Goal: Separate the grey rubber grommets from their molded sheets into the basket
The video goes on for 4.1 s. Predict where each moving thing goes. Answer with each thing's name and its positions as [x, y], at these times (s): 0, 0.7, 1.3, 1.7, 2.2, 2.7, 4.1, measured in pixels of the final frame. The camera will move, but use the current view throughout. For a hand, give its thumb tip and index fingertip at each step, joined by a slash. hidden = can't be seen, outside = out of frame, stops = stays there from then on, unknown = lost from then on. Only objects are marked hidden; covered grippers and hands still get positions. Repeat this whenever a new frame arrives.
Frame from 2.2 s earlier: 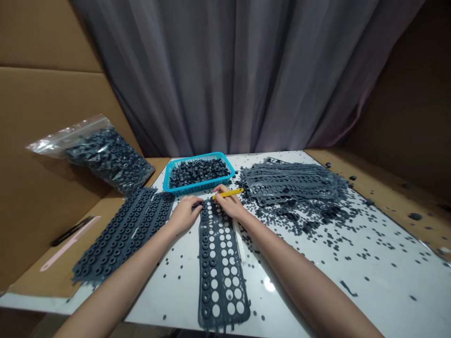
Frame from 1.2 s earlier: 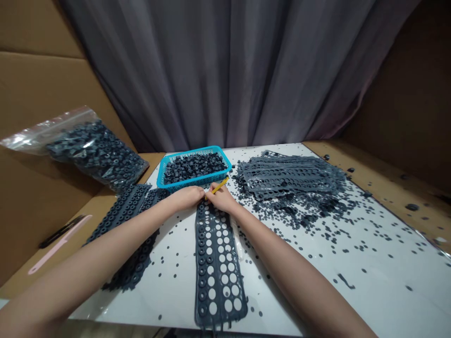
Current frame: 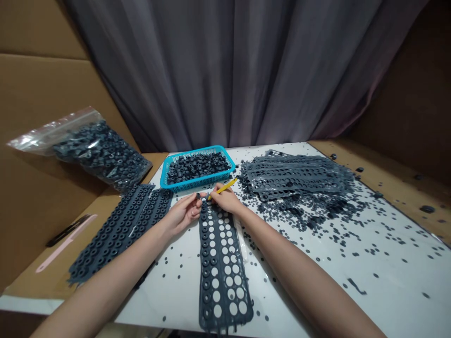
yellow craft knife: [225, 188] [223, 188] [221, 186] [224, 186] [225, 186] [219, 200] [226, 189]
left hand: [199, 193]/[205, 195] [197, 197]/[202, 197] [202, 205]/[206, 204] [204, 201]/[206, 205] [200, 195]/[201, 193] [200, 195]/[204, 197] [201, 206]/[206, 203]
right hand: [213, 193]/[215, 196] [213, 196]/[215, 197] [211, 196]/[214, 197] [213, 196]/[215, 197] [212, 196]/[215, 198] [202, 196]/[203, 192] [212, 196]/[209, 203]

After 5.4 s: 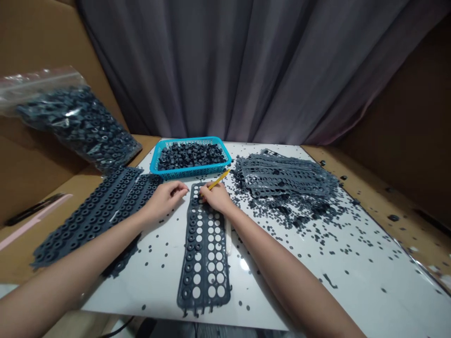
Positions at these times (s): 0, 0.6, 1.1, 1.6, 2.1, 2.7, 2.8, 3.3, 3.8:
yellow craft knife: [218, 180] [221, 182] [213, 203] [276, 197] [298, 225] [299, 225] [301, 226] [269, 230] [227, 193]
left hand: [187, 188]/[188, 191] [181, 188]/[191, 190] [187, 191]/[193, 196] [175, 148]/[180, 146] [166, 159]/[168, 143] [162, 156]/[163, 139] [159, 155]/[161, 140] [186, 218]/[191, 214] [189, 202]/[196, 197]
right hand: [203, 188]/[201, 196] [204, 185]/[198, 189] [189, 195]/[195, 189] [265, 188]/[267, 185] [283, 206]/[290, 206] [284, 208]/[290, 209] [284, 207]/[291, 208] [251, 213]/[249, 209] [208, 194]/[207, 195]

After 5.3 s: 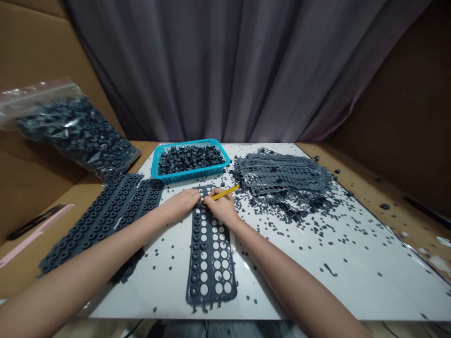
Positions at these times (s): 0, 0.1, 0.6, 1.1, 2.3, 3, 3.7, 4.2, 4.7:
yellow craft knife: [224, 193] [224, 194] [223, 193] [230, 193] [226, 192] [223, 194] [223, 196] [232, 224] [300, 188]
left hand: [197, 200]/[198, 205] [197, 199]/[198, 204] [196, 195]/[196, 199] [199, 202]/[203, 199] [199, 204]/[199, 204] [197, 201]/[199, 205] [185, 194]/[189, 191] [201, 197]/[212, 204] [198, 211]/[192, 219]
right hand: [208, 198]/[210, 202] [208, 198]/[210, 202] [207, 198]/[210, 202] [211, 195]/[211, 199] [210, 197]/[210, 201] [209, 198]/[211, 203] [208, 199]/[207, 201] [209, 210]/[215, 204] [291, 185]/[292, 179]

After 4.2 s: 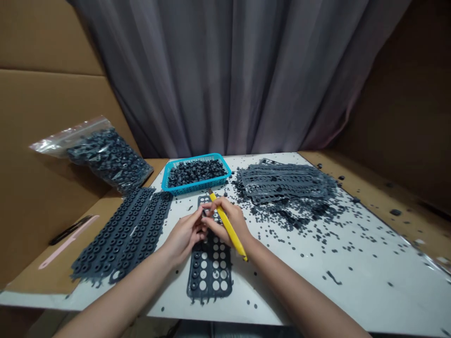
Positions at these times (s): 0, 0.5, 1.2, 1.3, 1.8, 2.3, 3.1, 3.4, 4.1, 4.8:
yellow craft knife: [229, 228] [298, 196] [299, 200] stops
grey perforated rubber grommet sheet: [210, 247] [210, 247] [208, 258] [207, 260] [204, 242] [209, 230] [212, 239] [214, 235] [199, 252] [192, 234]
left hand: [202, 205]/[213, 211] [201, 219]/[196, 227] [207, 223]/[200, 214] [205, 227]/[197, 214] [211, 216]/[206, 204] [210, 215]/[212, 216] [213, 219]/[214, 226] [209, 215]/[210, 222] [216, 225]/[213, 241] [190, 202]/[193, 213]
right hand: [208, 215]/[214, 211] [289, 192]/[289, 187] [211, 215]/[209, 210] [206, 215]/[202, 206] [218, 206]/[216, 203] [222, 208]/[220, 203] [221, 206]/[218, 214] [224, 209]/[224, 212] [212, 226]/[220, 233] [240, 192]/[241, 207]

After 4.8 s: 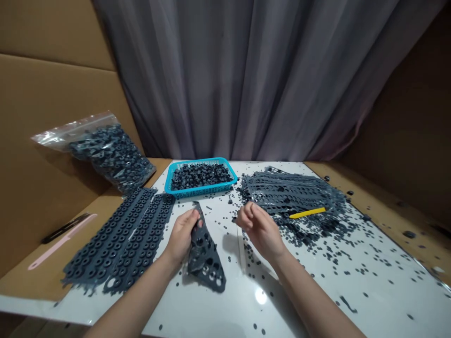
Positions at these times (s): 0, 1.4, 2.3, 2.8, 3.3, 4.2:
grey perforated rubber grommet sheet: [204, 251] [219, 247] [222, 237] [219, 255] [220, 239] [224, 238]
left hand: [197, 210]/[200, 222] [207, 217]/[210, 230] [221, 241]/[216, 246] [225, 242]/[222, 249] [209, 216]/[210, 221] [227, 241]/[224, 245]
right hand: [252, 203]/[253, 220] [248, 204]/[252, 220] [220, 236]/[230, 239] [219, 235]/[227, 248] [247, 208]/[249, 225] [225, 232]/[231, 239]

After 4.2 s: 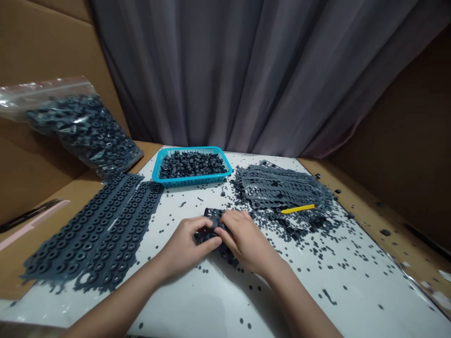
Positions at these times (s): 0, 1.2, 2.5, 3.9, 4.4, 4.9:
grey perforated rubber grommet sheet: [216, 233] [215, 224] [210, 245] [200, 218] [197, 224] [191, 240]
left hand: [219, 236]/[215, 240] [218, 234]/[215, 244] [212, 228]/[210, 243] [195, 206]/[198, 201] [196, 207]/[197, 202] [194, 202]/[197, 203]
right hand: [218, 227]/[224, 234] [218, 227]/[224, 230] [215, 232]/[219, 231] [173, 155]/[175, 150] [152, 169]/[151, 164] [136, 170]/[139, 163]

